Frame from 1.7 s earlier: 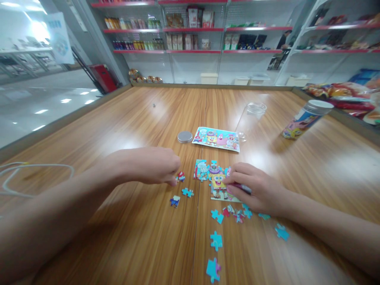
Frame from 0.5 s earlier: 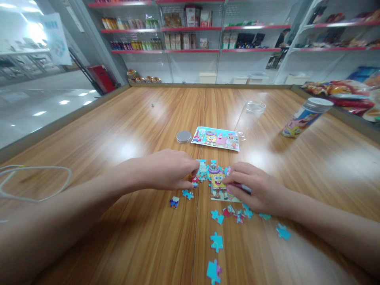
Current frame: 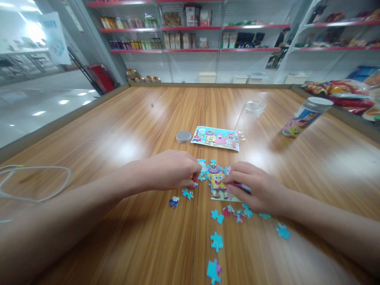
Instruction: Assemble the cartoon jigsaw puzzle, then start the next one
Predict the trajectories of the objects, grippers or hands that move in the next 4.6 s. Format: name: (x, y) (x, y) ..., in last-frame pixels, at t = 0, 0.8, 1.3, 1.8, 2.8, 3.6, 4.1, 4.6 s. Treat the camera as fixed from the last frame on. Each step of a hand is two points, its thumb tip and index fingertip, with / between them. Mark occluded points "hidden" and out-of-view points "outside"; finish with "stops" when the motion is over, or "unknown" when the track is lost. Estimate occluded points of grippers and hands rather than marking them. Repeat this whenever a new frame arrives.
left hand: (192, 184)/(191, 182) (192, 186)/(190, 182) (191, 182)/(190, 183) (194, 186)/(190, 180) (192, 187)/(189, 181) (192, 186)/(189, 179) (198, 181)/(187, 181) (198, 176)/(180, 172)

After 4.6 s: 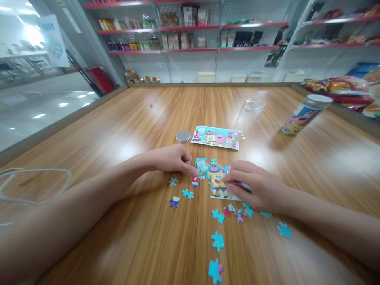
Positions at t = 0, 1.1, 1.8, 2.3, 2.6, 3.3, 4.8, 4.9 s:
narrow turquoise puzzle piece: (218, 215) (218, 215) (218, 216) (217, 224) stops
red puzzle piece: (226, 211) (226, 211) (227, 213) (225, 212) (228, 211) (234, 216) (228, 219) (228, 219)
left hand: (198, 175)/(180, 172) (199, 170)/(196, 171) (199, 170)/(193, 172) (198, 170)/(192, 172) stops
right hand: (230, 185)/(226, 186) (231, 187)/(225, 187) (227, 222)/(216, 209) (233, 214)/(232, 213) (236, 213)/(236, 215) (251, 236)/(248, 217) (244, 230)/(249, 212) (246, 231)/(249, 214)

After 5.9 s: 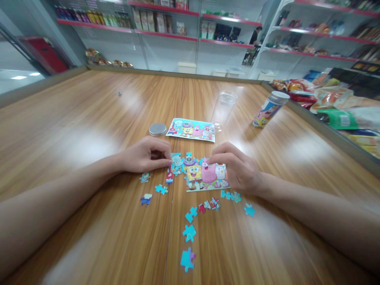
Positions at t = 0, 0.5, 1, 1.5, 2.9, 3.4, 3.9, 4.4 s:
pale teal patterned puzzle piece: (145, 177) (145, 177) (147, 178) (153, 180) (182, 188) stops
left hand: (172, 165)/(167, 166) (169, 161)/(159, 163) (141, 187)/(141, 176) (149, 176)/(147, 175) (181, 185)/(181, 187) (181, 189)/(176, 184) (181, 190)/(181, 188) (179, 191)/(176, 188)
right hand: (219, 169)/(209, 165) (223, 171)/(211, 173) (221, 173)/(209, 175) (218, 174)/(207, 174) (221, 174)/(205, 177) (220, 175)/(205, 179) (216, 183)/(195, 187) (215, 183)/(196, 186)

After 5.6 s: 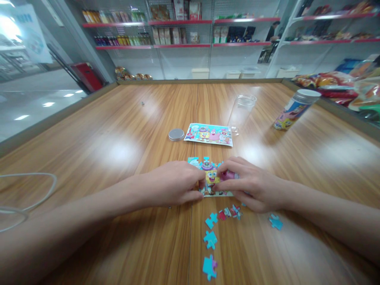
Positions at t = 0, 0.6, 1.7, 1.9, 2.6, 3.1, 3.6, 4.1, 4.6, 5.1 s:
dark blue and cream puzzle piece: hidden hidden hidden hidden (164, 199) (170, 212) stops
turquoise puzzle piece: hidden hidden hidden hidden (180, 192) (182, 191) (180, 190) (181, 194) (196, 187) (202, 183)
left hand: (200, 195)/(194, 192) (202, 194)/(207, 198) (182, 195)/(179, 206) (180, 196)/(173, 208) (158, 199)/(156, 192) (178, 193)/(176, 191) (173, 197)/(175, 186) (173, 196)/(173, 194) (188, 188)/(186, 184) (197, 184)/(191, 183)

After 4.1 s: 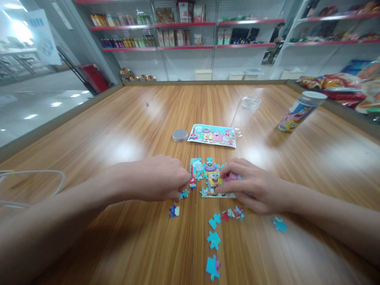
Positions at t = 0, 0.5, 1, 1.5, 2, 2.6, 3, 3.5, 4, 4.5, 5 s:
turquoise puzzle piece: (184, 194) (199, 188) (205, 184) stops
left hand: (177, 196)/(176, 194) (191, 188)/(189, 184) (200, 184)/(194, 183) (205, 176)/(197, 182) (203, 184)/(203, 180) (202, 186)/(204, 190) (200, 185)/(205, 190) (197, 185)/(197, 189) (200, 186)/(196, 179) (202, 187)/(200, 180) (204, 188)/(205, 181)

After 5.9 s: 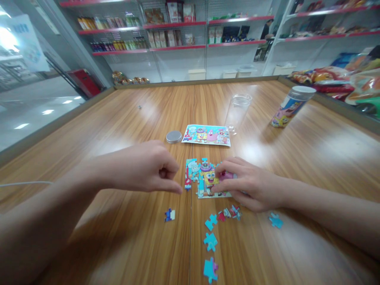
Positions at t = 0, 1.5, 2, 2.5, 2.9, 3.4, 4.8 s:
dark blue and cream puzzle piece: (170, 215) (175, 211) (178, 207) (190, 196) (191, 193) (189, 191) (187, 192)
left hand: (184, 193)/(164, 187) (169, 198)/(174, 206) (171, 211)/(172, 204) (185, 197)/(183, 193) (186, 195)/(183, 192) (184, 195)/(182, 189) (193, 178)/(210, 169)
right hand: (232, 191)/(216, 194) (233, 192)/(215, 194) (233, 190)/(215, 192) (233, 190)/(214, 191) (232, 191)/(215, 192) (233, 191)/(216, 192) (240, 153)/(239, 153)

